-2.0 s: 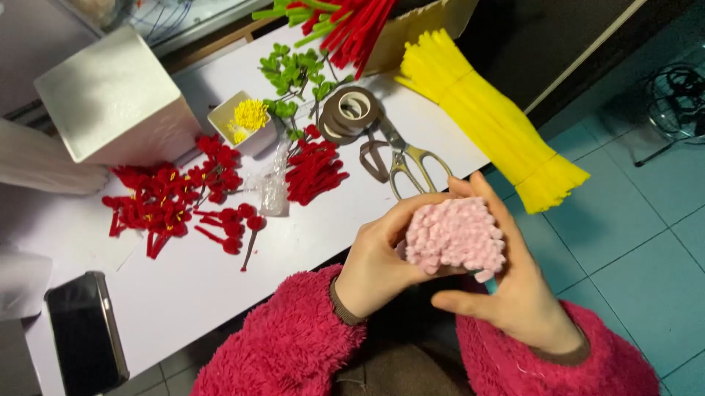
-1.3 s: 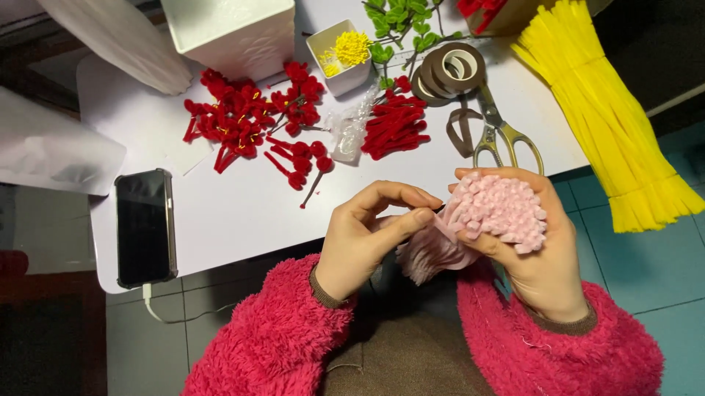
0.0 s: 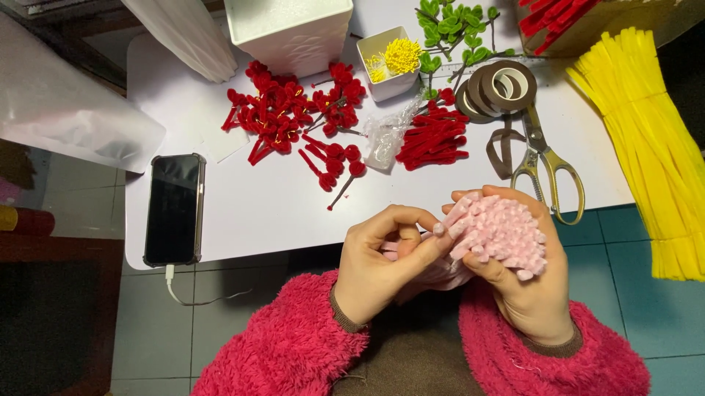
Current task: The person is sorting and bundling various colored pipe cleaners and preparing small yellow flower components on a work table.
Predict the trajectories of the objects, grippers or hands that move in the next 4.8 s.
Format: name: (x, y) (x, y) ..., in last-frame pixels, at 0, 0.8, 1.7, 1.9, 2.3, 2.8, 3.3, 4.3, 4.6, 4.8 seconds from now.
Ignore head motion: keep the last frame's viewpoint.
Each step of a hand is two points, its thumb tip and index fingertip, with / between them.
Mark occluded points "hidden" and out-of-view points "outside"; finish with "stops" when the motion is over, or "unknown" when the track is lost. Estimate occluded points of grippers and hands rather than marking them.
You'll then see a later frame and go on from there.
bundle of pink pipe cleaners: (479, 244) (480, 243) (489, 246) (490, 246) (485, 245) (492, 252) (522, 257) (538, 275) (531, 276) (523, 275)
left hand: (446, 240)/(439, 232) (428, 235)/(424, 231) (454, 251)/(450, 234) (461, 255)/(462, 237) (437, 236)/(434, 231) (441, 238)/(438, 230) (496, 263)/(495, 233) (519, 276)/(512, 263) (506, 271)/(502, 263) (493, 269)/(485, 261)
right hand: (467, 258)/(491, 196) (477, 256)/(508, 200) (473, 264)/(501, 206) (473, 264)/(502, 205) (474, 262)/(500, 205) (480, 272)/(506, 214) (503, 273)/(534, 219) (521, 298)/(550, 237) (518, 297)/(546, 237) (507, 299)/(539, 237)

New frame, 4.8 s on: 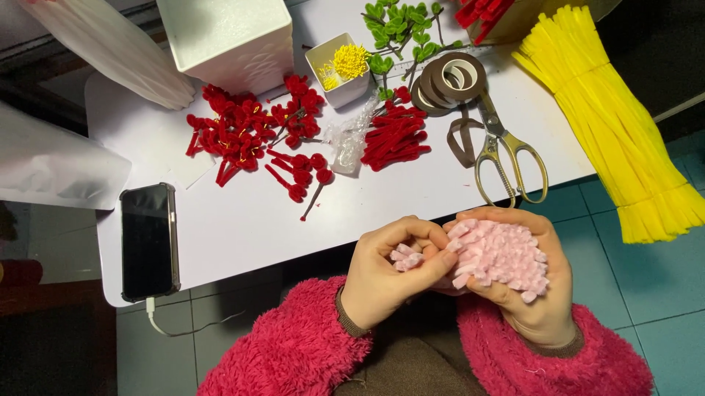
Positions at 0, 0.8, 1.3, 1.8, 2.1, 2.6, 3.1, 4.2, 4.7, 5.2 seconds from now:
left hand: (454, 257)/(446, 250) (452, 249)/(447, 228) (438, 242)/(423, 241) (460, 253)/(466, 245) (463, 259)/(454, 257) (472, 275)/(463, 252) (461, 270)/(450, 261) (460, 267)/(449, 252) (446, 259)/(434, 250) (444, 250)/(440, 230)
right hand: (471, 284)/(494, 220) (464, 284)/(481, 227) (484, 288)/(494, 227) (498, 292)/(509, 235) (497, 288)/(509, 232) (495, 289)/(507, 233) (484, 291)/(499, 235) (485, 292)/(494, 240) (490, 288)/(500, 235) (485, 291)/(497, 237)

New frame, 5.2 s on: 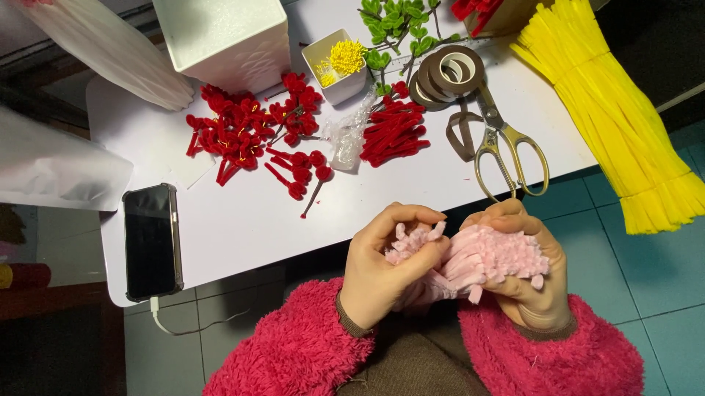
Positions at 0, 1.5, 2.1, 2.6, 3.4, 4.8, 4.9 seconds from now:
bundle of pink pipe cleaners: (471, 262) (476, 268) (469, 262) (478, 245) (470, 241) stops
left hand: (442, 244)/(439, 223) (460, 269)/(453, 245) (434, 231)/(433, 227) (472, 324)/(460, 281) (461, 253)/(449, 236) (454, 237)/(432, 237) (458, 239)/(432, 241)
right hand: (485, 283)/(496, 229) (481, 293)/(501, 228) (490, 277)/(513, 223) (487, 253)/(516, 209) (475, 252)/(505, 208) (474, 241)/(504, 202) (471, 247)/(500, 204)

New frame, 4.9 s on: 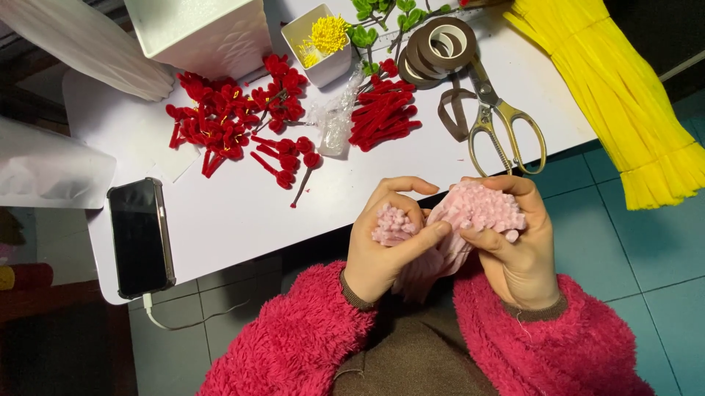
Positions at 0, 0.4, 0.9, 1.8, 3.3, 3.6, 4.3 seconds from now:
bundle of pink pipe cleaners: (456, 224) (457, 224) (449, 229) (455, 239) (462, 238) (452, 236) (453, 240)
left hand: (447, 225)/(421, 229) (444, 221)/(423, 231) (431, 221)/(401, 206) (443, 218)/(440, 210) (456, 234)/(441, 213) (424, 210)/(416, 203) (449, 221)/(437, 209)
right hand: (463, 232)/(492, 187) (457, 231)/(489, 191) (463, 230)/(493, 191) (470, 249)/(494, 207) (477, 247)/(500, 204) (476, 243)/(502, 201) (471, 250)/(494, 208)

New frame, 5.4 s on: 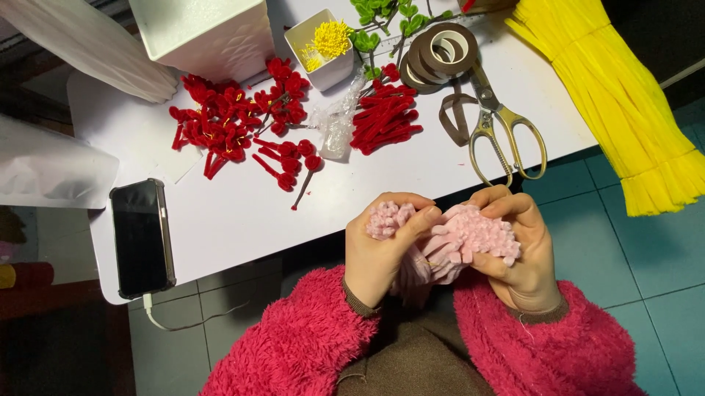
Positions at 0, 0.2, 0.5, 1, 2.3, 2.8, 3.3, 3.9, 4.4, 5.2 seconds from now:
bundle of pink pipe cleaners: (449, 242) (448, 243) (450, 242) (468, 237) (467, 233) (464, 233) (468, 232) (465, 232) stops
left hand: (441, 213)/(432, 204) (433, 208)/(427, 210) (420, 205)/(421, 219) (459, 242)/(454, 222) (466, 269)/(448, 252) (464, 273)/(438, 254) (463, 257)/(451, 246) (460, 240)/(447, 226) (462, 251)/(442, 239) (453, 249)/(440, 237)
right hand: (469, 257)/(492, 216) (467, 254)/(492, 215) (479, 247)/(504, 211) (487, 249)/(508, 212) (482, 240)/(509, 205) (477, 242)/(505, 207) (479, 241)/(506, 205) (469, 246)/(494, 209) (473, 244)/(496, 208) (473, 243)/(498, 207)

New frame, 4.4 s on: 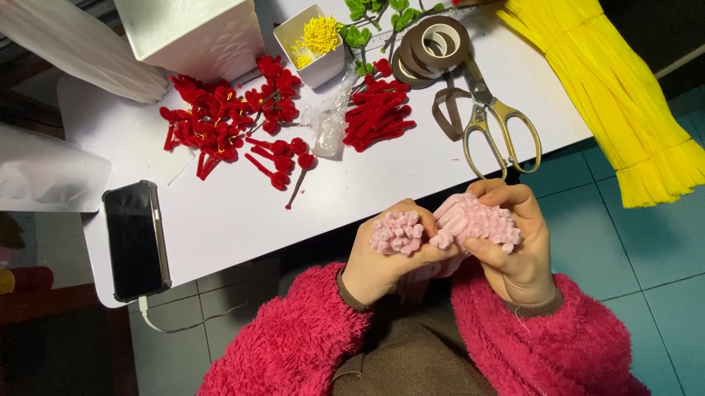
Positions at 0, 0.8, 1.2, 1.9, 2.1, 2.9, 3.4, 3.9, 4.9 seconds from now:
bundle of pink pipe cleaners: (456, 229) (454, 229) (457, 230) (451, 234) (454, 231) (418, 223) (418, 189) (382, 212) (341, 186)
left hand: (455, 248)/(435, 236) (446, 246)/(433, 234) (447, 242)/(434, 235) (427, 230)/(426, 232) (449, 243)/(434, 236) (416, 190)/(389, 176) (400, 213)/(388, 177) (354, 202)/(341, 175) (309, 185)/(326, 172)
right hand: (467, 241)/(490, 203) (468, 239)/(492, 202) (467, 242)/(491, 203) (463, 244)/(487, 205) (465, 243)/(489, 204) (423, 287)/(443, 202) (418, 217)/(413, 214) (381, 215)/(370, 217) (394, 169)/(350, 194)

